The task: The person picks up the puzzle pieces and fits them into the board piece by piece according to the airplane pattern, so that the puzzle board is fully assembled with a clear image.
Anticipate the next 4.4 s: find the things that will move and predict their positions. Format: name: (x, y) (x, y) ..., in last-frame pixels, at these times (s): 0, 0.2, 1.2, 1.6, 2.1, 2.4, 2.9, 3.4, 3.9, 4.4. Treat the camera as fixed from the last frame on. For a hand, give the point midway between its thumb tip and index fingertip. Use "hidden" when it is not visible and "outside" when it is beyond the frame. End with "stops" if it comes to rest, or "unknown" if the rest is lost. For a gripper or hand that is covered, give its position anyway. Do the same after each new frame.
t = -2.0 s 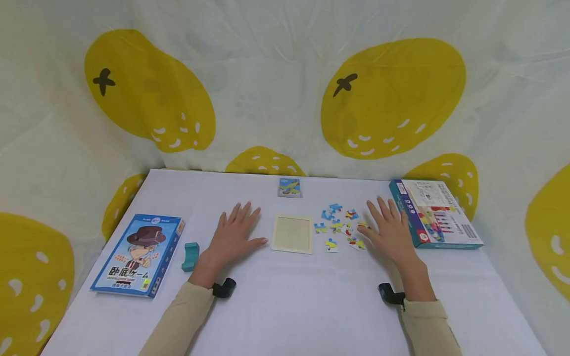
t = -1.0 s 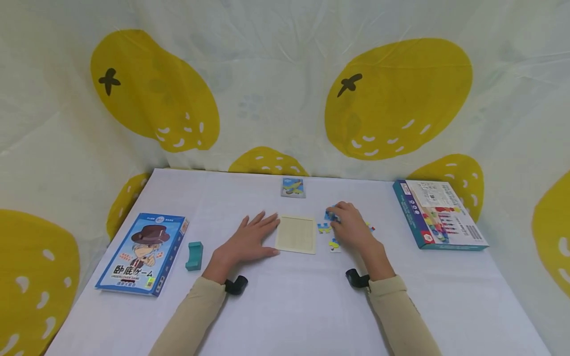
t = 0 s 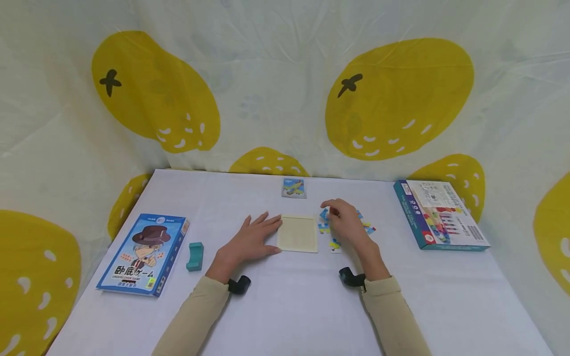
blue corner puzzle piece with cloud: (325, 215) (316, 219) (286, 222) stops
blue sky edge puzzle piece: (340, 208) (340, 208) (340, 208) (340, 208) (340, 208) (339, 208) (338, 209) (339, 213) (327, 211) (306, 217)
right hand: (331, 213) (321, 216) (297, 218) (294, 217) (306, 212) (334, 206) (345, 208) (347, 214) (335, 210) (315, 215)

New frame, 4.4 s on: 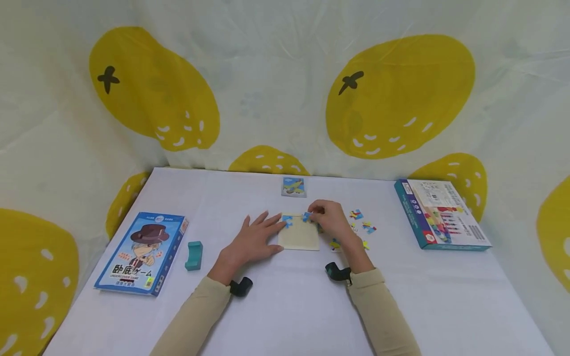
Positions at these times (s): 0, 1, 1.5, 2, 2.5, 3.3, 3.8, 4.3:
blue sky edge puzzle piece: (306, 217) (295, 220) stops
right hand: (315, 215) (303, 217) (304, 219) (304, 220) (311, 215) (358, 210) stops

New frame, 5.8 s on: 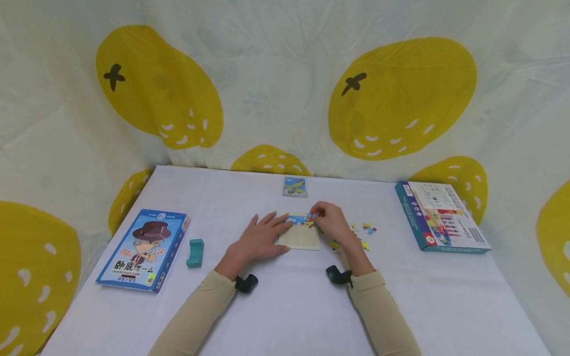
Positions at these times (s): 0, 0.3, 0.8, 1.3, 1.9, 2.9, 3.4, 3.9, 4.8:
right hand: (317, 217) (316, 218) (315, 218) (314, 219) (312, 222) (312, 223) (314, 224) (316, 222) (333, 229)

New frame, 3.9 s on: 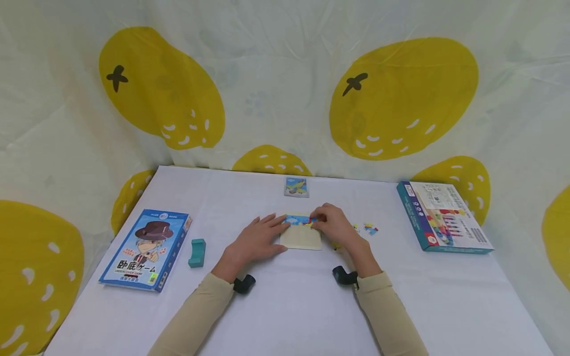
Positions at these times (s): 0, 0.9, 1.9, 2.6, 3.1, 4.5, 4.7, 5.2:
blue and yellow edge puzzle piece: hidden (326, 228) (327, 228) (305, 229) (291, 227) stops
right hand: (317, 222) (335, 229) (335, 228) (313, 229) (301, 229) stops

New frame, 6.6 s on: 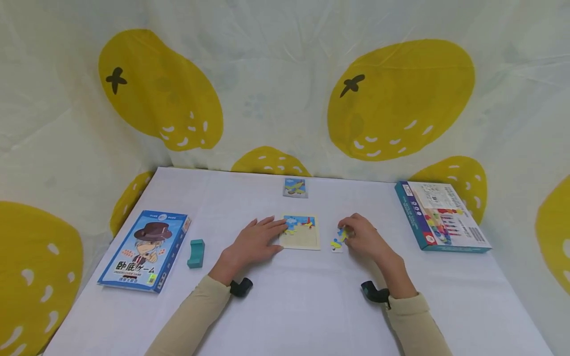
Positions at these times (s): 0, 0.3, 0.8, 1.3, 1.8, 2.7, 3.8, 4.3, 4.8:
puzzle piece with yellow airplane body: (343, 233) (343, 234) (342, 234) (322, 230) (308, 232) (299, 231) stops
right hand: (349, 236) (349, 236) (348, 232) (330, 229) (316, 229) (307, 228) (305, 232) (305, 231) (312, 230)

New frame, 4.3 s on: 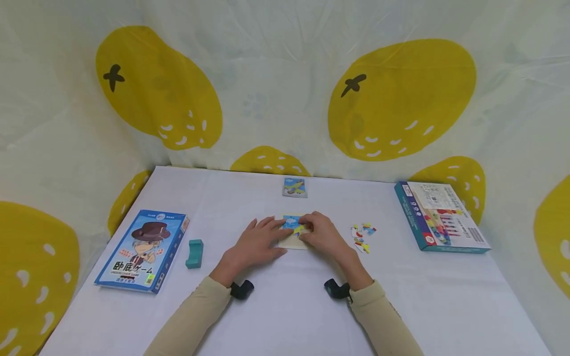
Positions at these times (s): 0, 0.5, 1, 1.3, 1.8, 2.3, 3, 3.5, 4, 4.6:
blue puzzle piece with yellow wing: hidden hidden hidden hidden (369, 229) (368, 229) (358, 224) (333, 222) (312, 230) (306, 228)
right hand: (304, 231) (311, 230) (346, 227) (367, 226) (377, 230) (376, 230) (368, 223) (346, 222) (324, 229) (319, 229)

